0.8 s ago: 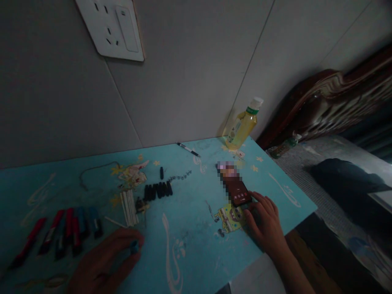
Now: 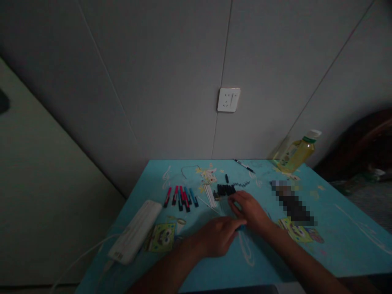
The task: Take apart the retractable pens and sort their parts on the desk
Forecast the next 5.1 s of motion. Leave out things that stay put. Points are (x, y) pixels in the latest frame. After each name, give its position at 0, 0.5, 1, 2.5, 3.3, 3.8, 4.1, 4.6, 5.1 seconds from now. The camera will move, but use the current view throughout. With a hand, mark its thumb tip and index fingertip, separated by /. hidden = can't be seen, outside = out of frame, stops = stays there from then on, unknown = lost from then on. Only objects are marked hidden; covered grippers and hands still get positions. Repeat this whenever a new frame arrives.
blue pen barrel: (240, 228) (231, 217) (222, 208) hidden (216, 198) (213, 200) (207, 198) (201, 194) (204, 201)
left hand: (235, 235)/(245, 223) (229, 224)/(239, 213) (221, 212)/(227, 204) (218, 205)/(220, 199) (216, 201)/(218, 196) (218, 203)/(219, 198) (215, 196)/(217, 195) (200, 183)/(204, 187) (202, 185)/(205, 191)
right hand: (232, 204)/(229, 203) (221, 212)/(216, 212) (220, 208)/(219, 207) (221, 203)/(217, 201) (224, 198)/(218, 196) (223, 201)/(218, 194) (222, 200)/(217, 188) (213, 209)/(211, 206) (213, 209)/(214, 212)

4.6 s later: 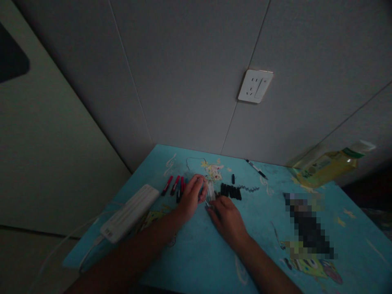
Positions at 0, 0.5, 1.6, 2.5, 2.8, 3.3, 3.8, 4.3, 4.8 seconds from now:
blue pen barrel: (201, 191) (202, 199) (206, 195) (209, 197) (211, 200) (212, 200) (213, 200) (215, 200) hidden
white ink refill: hidden hidden (210, 186) (215, 184) (219, 189) (229, 194) (230, 195) (226, 196) (231, 189)
left hand: (202, 179)/(206, 183) (204, 181)/(206, 188) (214, 194)/(214, 200) (218, 196)/(216, 203) (220, 199)/(220, 202) (221, 205)/(222, 209) (221, 206)/(222, 210) (219, 203)/(222, 201) (205, 195)/(209, 193)
right hand: (211, 210)/(210, 206) (212, 208)/(213, 212) (256, 202)/(260, 192) (290, 210)/(305, 202) (228, 195)/(224, 189) (229, 194)/(226, 192) (233, 194)/(230, 191) (226, 198)/(222, 198) (231, 190)/(225, 191)

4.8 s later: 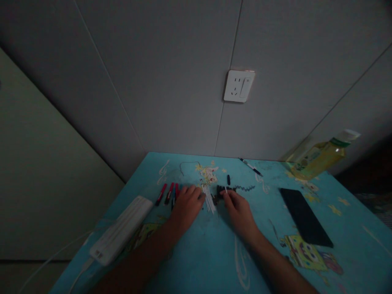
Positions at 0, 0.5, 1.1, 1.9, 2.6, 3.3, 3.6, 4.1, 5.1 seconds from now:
blue pen barrel: hidden hidden hidden hidden (211, 202) (212, 214) (210, 214) (213, 213) (211, 208)
white ink refill: (226, 191) (219, 199) (222, 200) (221, 174) (236, 195) (247, 200) (249, 204) (245, 206) (237, 205)
left hand: (201, 200)/(205, 197) (199, 195)/(203, 193) (199, 199)/(205, 194) (204, 204)/(211, 199) (215, 207)/(211, 204) (213, 217)/(217, 216) (212, 217)/(216, 216) (217, 215)/(220, 214) (217, 211)/(219, 212)
right hand: (226, 193)/(221, 194) (218, 201)/(214, 203) (218, 201)/(217, 202) (219, 180)/(221, 179) (219, 196)/(218, 194) (231, 195)/(227, 192) (230, 199)/(226, 196) (226, 200)/(222, 197) (217, 205)/(219, 207)

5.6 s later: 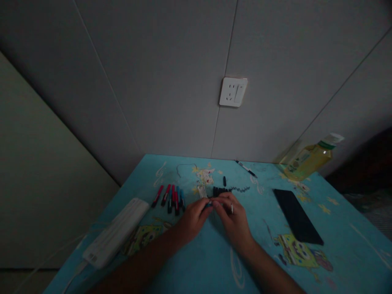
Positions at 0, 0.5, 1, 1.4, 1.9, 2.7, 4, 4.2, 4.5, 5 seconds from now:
blue pen barrel: (208, 204) (208, 204) (215, 218) (211, 208) (209, 209) (207, 206) (197, 200) (197, 200) hidden hidden
white ink refill: (232, 208) (228, 211) (233, 214) (224, 201) (215, 201) (215, 199) (205, 188) (205, 190) (211, 194) (212, 195)
left hand: (212, 208)/(215, 206) (212, 207)/(215, 206) (218, 222)/(223, 217) (214, 211)/(219, 214) (215, 211)/(219, 211) (214, 207)/(216, 212) (203, 195)/(205, 201) (204, 196)/(206, 202) (207, 200)/(210, 204) (207, 202)/(209, 206)
right hand: (215, 203)/(210, 200) (216, 206)/(210, 201) (243, 204)/(218, 198) (219, 204)/(214, 196) (217, 201)/(216, 205) (216, 201)/(215, 205) (216, 205)/(213, 205) (218, 201)/(215, 202) (226, 194)/(223, 194) (226, 195)/(223, 195)

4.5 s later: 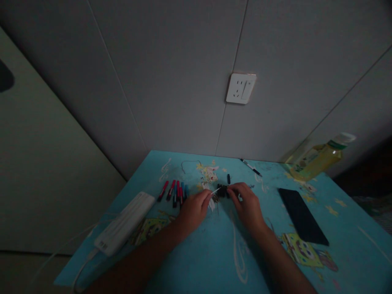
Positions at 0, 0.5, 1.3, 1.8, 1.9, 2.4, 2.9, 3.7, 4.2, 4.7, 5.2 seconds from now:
black pen grip section: (234, 190) (234, 190) (234, 190) (234, 190) (234, 191) (236, 191) (229, 186) (226, 188) (219, 198) stops
left hand: (211, 196)/(214, 200) (211, 198)/(213, 202) (212, 200)/(213, 206) (210, 198)/(215, 187) (210, 198)/(216, 187) (209, 198)/(215, 188) (209, 198)/(215, 189) (210, 199)/(216, 190) (216, 206)/(217, 197) (213, 204)/(212, 206) (212, 205)/(211, 205)
right hand: (231, 192)/(227, 191) (231, 192)/(227, 192) (227, 195)/(223, 190) (237, 198)/(238, 197) (238, 198)/(238, 198) (240, 195)/(240, 195) (238, 188)/(235, 183) (236, 189)/(233, 185) (226, 199)/(222, 196) (222, 203)/(220, 199) (219, 204)/(217, 201)

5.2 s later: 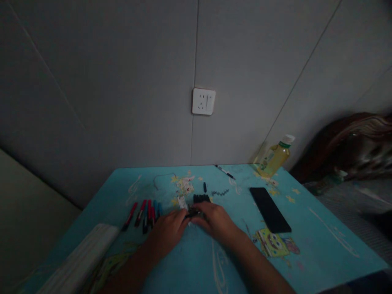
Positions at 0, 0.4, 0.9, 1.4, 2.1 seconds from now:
black pen grip section: (193, 213) (193, 212) (194, 210) (190, 205) (191, 208)
left hand: (188, 219)/(188, 219) (188, 218)/(187, 219) (188, 215)/(192, 211) (185, 210)/(188, 207) (185, 212)/(189, 208)
right hand: (194, 217)/(193, 214) (193, 220)/(193, 214) (208, 199)/(209, 202) (216, 194)/(215, 194) (214, 193)/(215, 194)

